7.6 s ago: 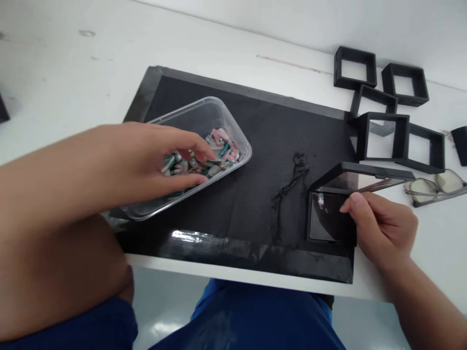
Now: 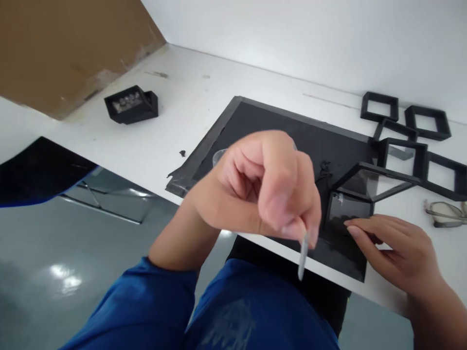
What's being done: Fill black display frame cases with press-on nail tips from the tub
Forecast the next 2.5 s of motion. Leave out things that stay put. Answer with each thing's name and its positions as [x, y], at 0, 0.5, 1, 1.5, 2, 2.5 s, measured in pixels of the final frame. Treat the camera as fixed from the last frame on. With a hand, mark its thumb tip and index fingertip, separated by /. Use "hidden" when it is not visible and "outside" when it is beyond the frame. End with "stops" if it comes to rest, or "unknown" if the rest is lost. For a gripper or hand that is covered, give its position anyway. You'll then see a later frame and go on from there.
pale blue-grey nail tip: [304, 256] [420, 313] [446, 292] [412, 255] [422, 250] [366, 210]
left hand: [306, 238]/[271, 206] [402, 288]/[367, 287] [399, 263]/[385, 265] [388, 251]/[373, 246] [379, 250]/[380, 243] [337, 234]/[329, 213]
right hand: [352, 227]/[349, 231] [389, 274]/[397, 242] [382, 273]/[416, 261] [378, 249]/[390, 236] [379, 239]/[385, 222] [351, 212]/[346, 199]

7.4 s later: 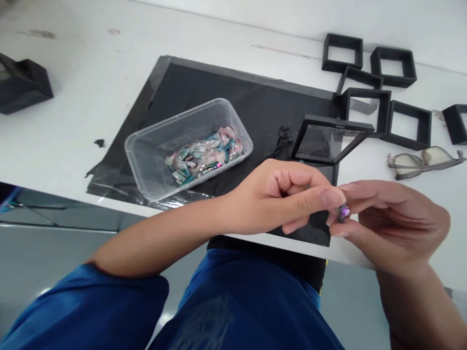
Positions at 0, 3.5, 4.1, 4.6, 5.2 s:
teal nail tip with purple gem: [344, 212] [316, 172] stops
left hand: [369, 207]/[331, 220] [186, 154]/[172, 168] [184, 132]/[201, 162] [207, 147]/[245, 166] [272, 276]/[277, 317]

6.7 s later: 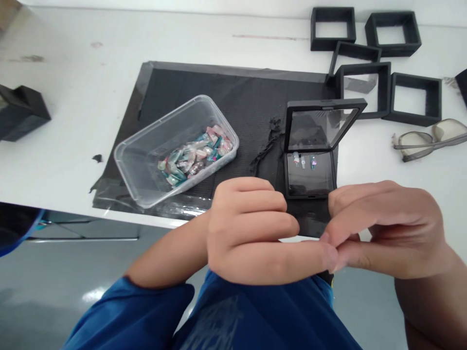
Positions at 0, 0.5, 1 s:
grey jeweled nail tip: [325, 237] [316, 218] [335, 173]
left hand: [318, 252]/[307, 259] [295, 231]/[301, 229] [294, 212]/[322, 209]
right hand: [325, 268]/[323, 259] [301, 243]/[302, 218] [328, 182]/[324, 174]

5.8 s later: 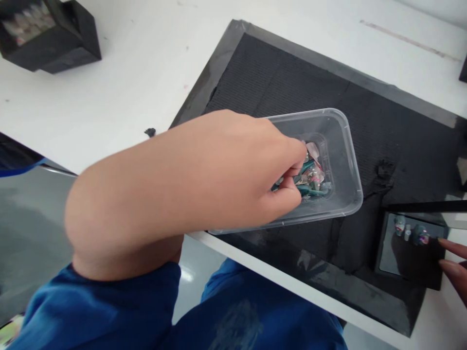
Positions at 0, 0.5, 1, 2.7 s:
dark teal nail tip: hidden [329, 217] hidden [434, 235]
left hand: [278, 177]/[253, 188] [315, 190]/[308, 209] unknown

